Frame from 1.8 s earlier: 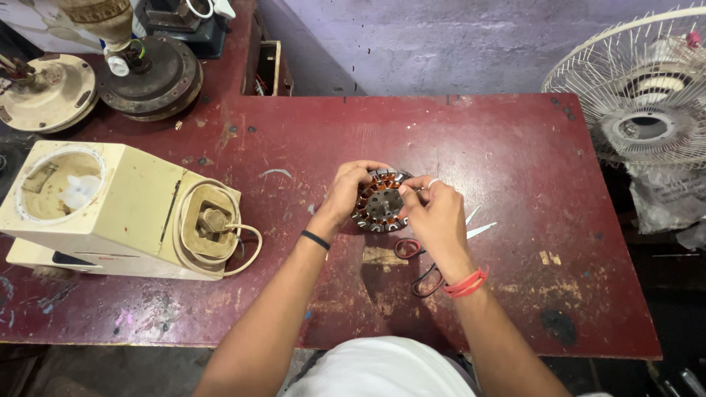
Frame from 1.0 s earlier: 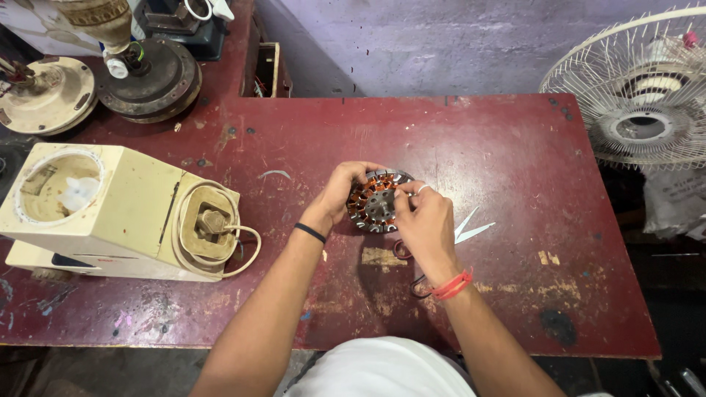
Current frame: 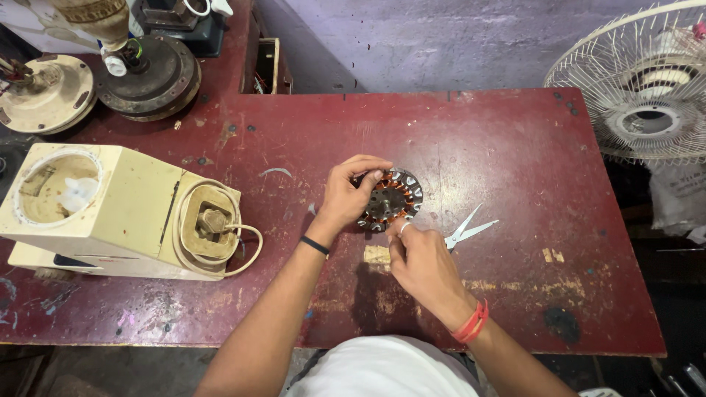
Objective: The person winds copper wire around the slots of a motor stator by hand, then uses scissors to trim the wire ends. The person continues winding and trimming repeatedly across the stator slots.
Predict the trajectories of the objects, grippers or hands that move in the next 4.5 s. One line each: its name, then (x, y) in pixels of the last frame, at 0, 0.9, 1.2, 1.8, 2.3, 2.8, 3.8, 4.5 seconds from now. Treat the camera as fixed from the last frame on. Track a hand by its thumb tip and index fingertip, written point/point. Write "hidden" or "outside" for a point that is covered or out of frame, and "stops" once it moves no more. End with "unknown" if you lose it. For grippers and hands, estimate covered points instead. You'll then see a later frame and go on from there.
left hand: (379, 173)/(389, 165) (379, 173)/(391, 157) (372, 175)/(385, 147) (380, 173)/(381, 156) (378, 179)/(381, 166) (367, 181)/(385, 173) (381, 184)/(390, 165) (387, 180)/(388, 166)
right hand: (395, 243)/(392, 237) (420, 173)/(419, 178) (412, 165)/(413, 171) (408, 172)/(409, 175) (402, 181)/(401, 181) (404, 198)/(399, 191) (401, 227)/(397, 228) (409, 179)/(416, 164)

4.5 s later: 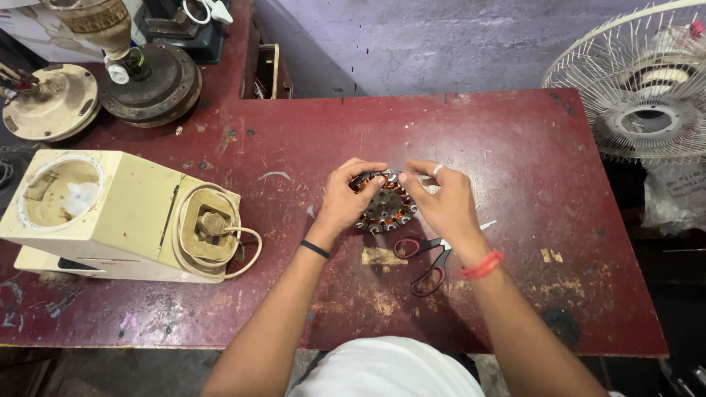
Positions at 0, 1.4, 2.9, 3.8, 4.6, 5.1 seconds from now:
left hand: (381, 180)/(383, 167) (379, 181)/(371, 164) (387, 293)/(391, 299) (370, 182)/(367, 160) (365, 196)/(384, 198) (370, 187)/(378, 162)
right hand: (404, 180)/(410, 164) (386, 178)/(397, 164) (385, 180)/(381, 169) (406, 174)/(403, 165) (387, 259)/(378, 260) (408, 166)/(410, 171)

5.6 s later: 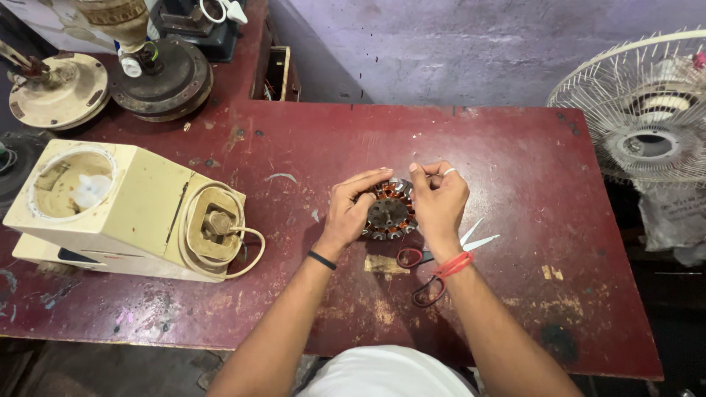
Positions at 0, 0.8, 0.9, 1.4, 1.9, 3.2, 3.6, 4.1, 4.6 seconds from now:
left hand: (368, 196)/(388, 174) (367, 195)/(379, 175) (367, 196)/(381, 178) (371, 192)/(382, 177) (371, 190)/(384, 179) (366, 191)/(380, 184) (367, 190)/(381, 184) (379, 191)/(391, 172) (390, 191)/(392, 176)
right hand: (414, 166)/(417, 175) (401, 189)/(400, 184) (400, 190)/(398, 187) (396, 192)/(401, 196) (394, 189)/(398, 195) (388, 221)/(388, 226) (397, 234)/(397, 243) (397, 245)/(398, 252) (394, 262)/(394, 262)

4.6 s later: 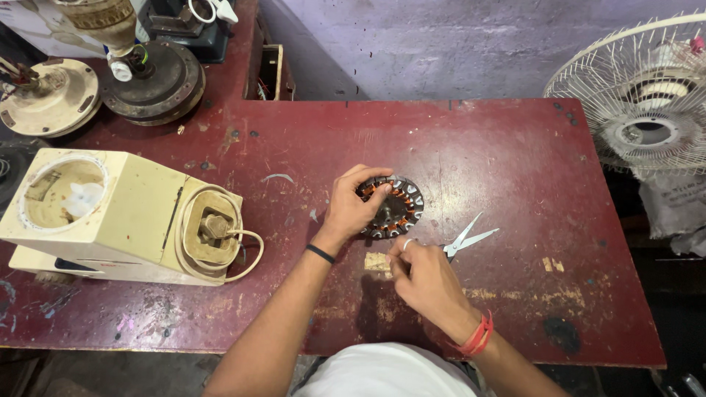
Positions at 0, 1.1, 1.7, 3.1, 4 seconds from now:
left hand: (388, 187)/(389, 172) (388, 190)/(391, 174) (389, 188)/(392, 177) (373, 191)/(373, 175) (369, 198)/(367, 175)
right hand: (394, 260)/(394, 260) (393, 200)/(389, 203) (379, 289)/(372, 280) (378, 287)/(376, 283) (391, 203)/(394, 178)

